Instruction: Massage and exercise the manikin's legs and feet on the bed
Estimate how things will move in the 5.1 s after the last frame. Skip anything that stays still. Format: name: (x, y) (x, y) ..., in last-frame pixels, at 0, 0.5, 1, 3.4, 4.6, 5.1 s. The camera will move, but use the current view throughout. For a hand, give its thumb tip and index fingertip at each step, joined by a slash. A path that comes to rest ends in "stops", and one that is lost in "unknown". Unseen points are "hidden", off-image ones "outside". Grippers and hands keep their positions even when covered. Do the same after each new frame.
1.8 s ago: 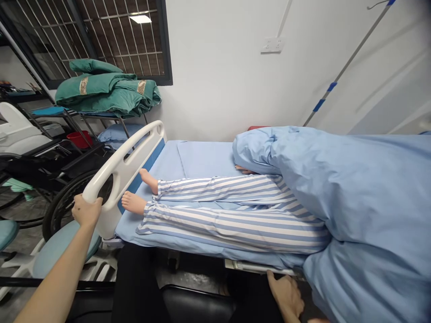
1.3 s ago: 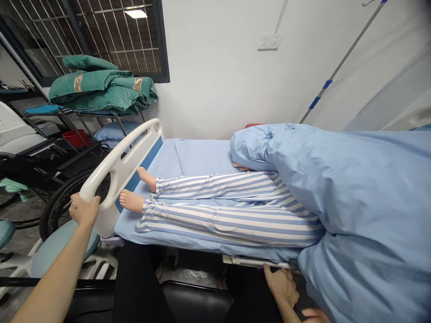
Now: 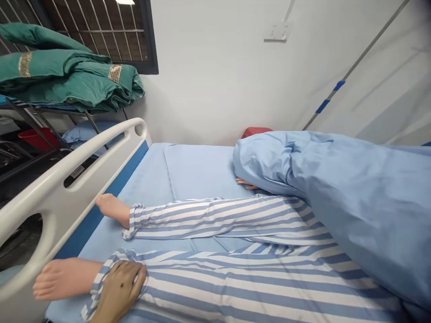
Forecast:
manikin leg in striped pajamas: (209, 218) (211, 218) (212, 214) (213, 213) (248, 174) (230, 184)
left hand: (142, 271)/(146, 270) (153, 220)/(160, 207) (145, 208)/(150, 200) (150, 227)/(156, 213) (203, 225)/(199, 212) (165, 220)/(167, 206)

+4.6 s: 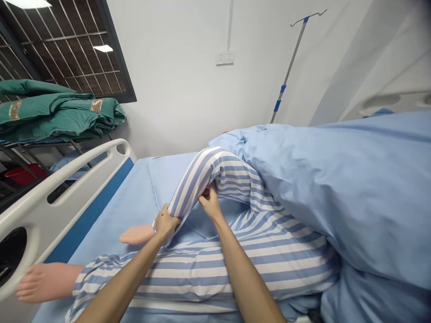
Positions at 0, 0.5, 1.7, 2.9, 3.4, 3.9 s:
manikin leg in striped pajamas: (209, 168) (193, 178) (209, 164) (188, 187) (183, 199) (184, 209)
left hand: (176, 220)/(172, 209) (137, 220)/(139, 208) (168, 213)/(165, 203) (128, 228)/(136, 207) (122, 224)/(124, 214) (127, 228)/(129, 218)
right hand: (200, 197)/(202, 181) (187, 210)/(189, 194) (192, 200)/(204, 180) (179, 212)/(181, 198) (174, 218)/(177, 209) (173, 229)/(180, 219)

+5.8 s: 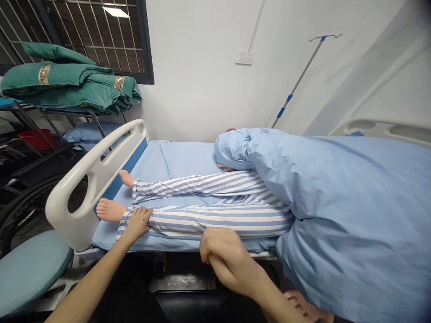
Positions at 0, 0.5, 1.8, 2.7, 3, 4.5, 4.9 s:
manikin leg in striped pajamas: (201, 221) (200, 221) (220, 203) (239, 194) (226, 203) (231, 193) (211, 207)
left hand: (144, 223)/(153, 212) (149, 224)/(161, 204) (168, 223)/(171, 212) (191, 220)/(190, 206) (165, 214)/(169, 200) (186, 212)/(184, 202) unknown

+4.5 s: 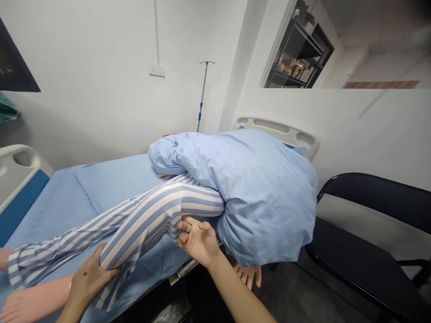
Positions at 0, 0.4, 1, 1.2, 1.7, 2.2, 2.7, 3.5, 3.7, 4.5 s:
manikin leg in striped pajamas: (168, 206) (149, 234) (157, 232) (168, 214) (178, 203) (163, 223) (148, 247) (137, 247) (140, 253) (145, 253)
right hand: (197, 225)/(186, 221) (179, 249)/(173, 248) (184, 250)/(176, 246) (197, 233)/(186, 226) (207, 223)/(194, 217) (184, 243)/(176, 237) (164, 258)/(161, 260) (160, 258)/(160, 260) (160, 260)/(158, 261) (160, 263)/(160, 264)

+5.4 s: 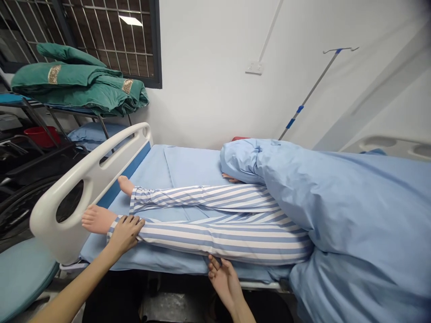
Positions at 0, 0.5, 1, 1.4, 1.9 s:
left hand: (136, 232)/(144, 222) (132, 240)/(145, 228) (131, 223)/(133, 218) (128, 219)/(133, 212) (124, 213)/(126, 204)
right hand: (221, 259)/(218, 258) (220, 260)/(218, 260) (219, 260)/(216, 259) (216, 259)/(216, 261) (219, 265)/(218, 272)

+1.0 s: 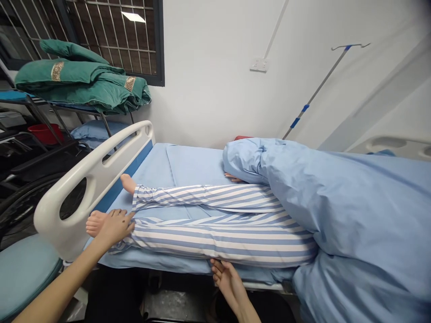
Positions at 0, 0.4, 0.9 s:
left hand: (133, 221)/(135, 217) (130, 217)/(135, 210) (126, 211)/(128, 202)
right hand: (221, 261)/(218, 259) (218, 259)/(218, 261) (221, 266)/(220, 272)

